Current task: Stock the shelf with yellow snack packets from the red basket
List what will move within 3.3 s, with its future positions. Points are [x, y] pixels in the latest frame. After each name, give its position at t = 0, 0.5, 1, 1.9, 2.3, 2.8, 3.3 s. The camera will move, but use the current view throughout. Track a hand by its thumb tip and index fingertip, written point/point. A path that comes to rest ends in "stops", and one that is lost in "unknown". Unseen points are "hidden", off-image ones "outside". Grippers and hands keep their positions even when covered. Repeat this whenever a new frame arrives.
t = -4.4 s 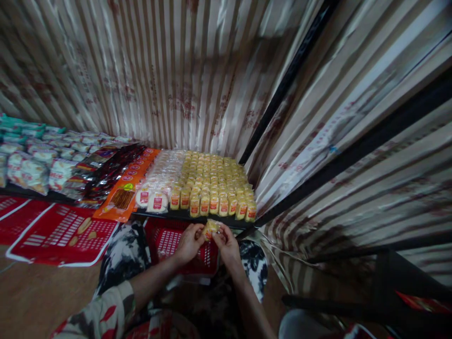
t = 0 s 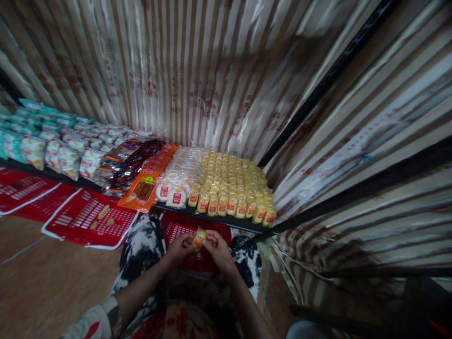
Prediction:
yellow snack packet: [199, 239] [207, 231] [237, 226] [254, 214] stops
left hand: [196, 246]/[196, 242] [205, 239]/[206, 232] [233, 232]/[235, 226] [251, 220]/[251, 211] [250, 219]/[252, 217] stops
right hand: [202, 241]/[205, 235] [210, 240]/[211, 232] [239, 236]/[242, 228] [256, 235]/[256, 222] stops

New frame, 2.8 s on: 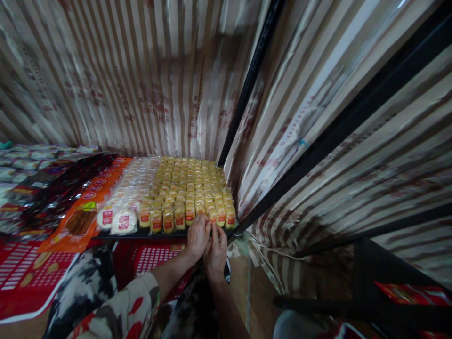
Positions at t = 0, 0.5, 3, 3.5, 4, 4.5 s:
yellow snack packet: hidden hidden hidden [160, 253] [153, 249] [169, 237]
left hand: [207, 223]/[209, 226] [207, 223]/[210, 226] [151, 264]/[155, 256] [140, 258]/[140, 256] [134, 259]/[138, 247] [153, 248]/[157, 235]
right hand: [212, 239]/[213, 224] [213, 241]/[213, 225] [164, 250]/[163, 257] [159, 245]/[159, 260] [141, 264]/[148, 264] [165, 253]/[175, 241]

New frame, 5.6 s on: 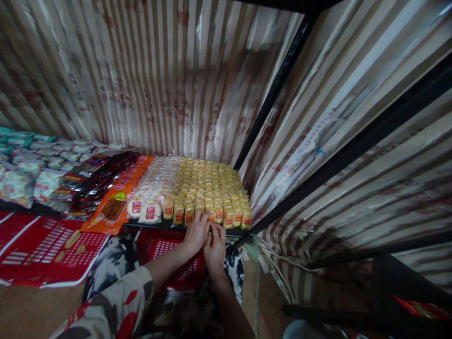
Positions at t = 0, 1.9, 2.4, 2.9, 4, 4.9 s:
yellow snack packet: hidden hidden hidden hidden [210, 232] [219, 221]

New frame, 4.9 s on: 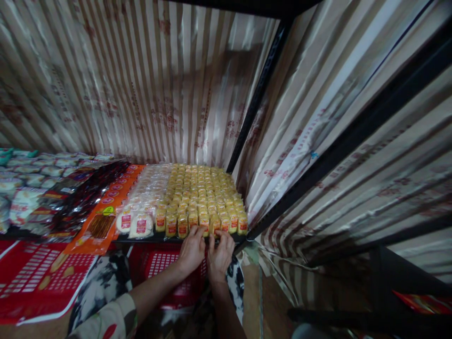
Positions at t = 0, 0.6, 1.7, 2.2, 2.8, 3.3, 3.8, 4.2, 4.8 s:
left hand: [200, 239]/[208, 229] [200, 238]/[208, 229] [205, 236]/[209, 228] [203, 236]/[208, 230] [168, 249]/[173, 232] [168, 248]/[176, 233] [164, 238]/[163, 221] [158, 238]/[161, 224] [138, 243]/[139, 228]
right hand: [214, 235]/[216, 232] [214, 235]/[212, 231] [220, 218]/[237, 214] [222, 219]/[233, 215] [208, 235]/[218, 226] [202, 236]/[210, 225] [177, 246]/[179, 232] [166, 240]/[167, 225] [157, 249]/[156, 236]

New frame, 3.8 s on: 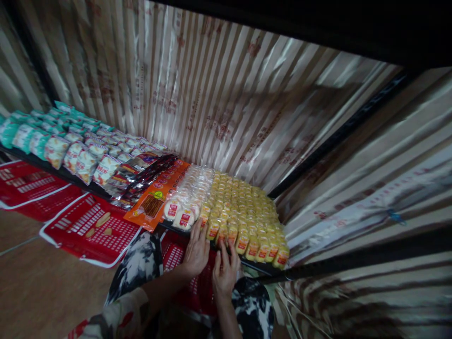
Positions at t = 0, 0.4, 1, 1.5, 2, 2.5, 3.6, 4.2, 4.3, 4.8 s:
left hand: [205, 240]/[206, 224] [201, 239]/[204, 226] [182, 236]/[185, 222] [181, 233]/[189, 220] [179, 231]/[186, 216] [185, 218]/[180, 204] [189, 219]/[188, 206] stops
right hand: [220, 254]/[221, 241] [208, 244]/[211, 230] [200, 249]/[199, 236] [200, 251]/[200, 238] [205, 250]/[205, 236] [208, 247]/[210, 233] [191, 207]/[190, 196] [195, 195]/[196, 186] [196, 194]/[197, 187] [193, 188]/[195, 183]

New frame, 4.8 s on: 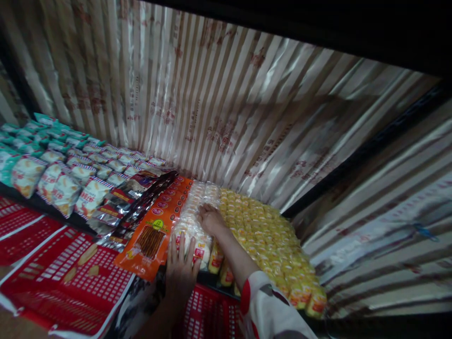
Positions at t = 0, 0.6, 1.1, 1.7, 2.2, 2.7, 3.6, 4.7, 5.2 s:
left hand: [196, 258]/[194, 239] [198, 258]/[194, 242] [196, 261]/[192, 241] [222, 309]/[233, 292] [222, 308]/[233, 289] [226, 312]/[239, 292] [226, 313]/[239, 293] [225, 316]/[241, 296] [221, 294]/[224, 268]
right hand: [199, 215]/[200, 207] [182, 222]/[180, 214] [265, 300]/[271, 278] [255, 324]/[251, 298] [246, 321]/[237, 291] [249, 324]/[240, 294] [276, 326]/[278, 301] [285, 322]/[295, 301] [284, 326]/[290, 303]

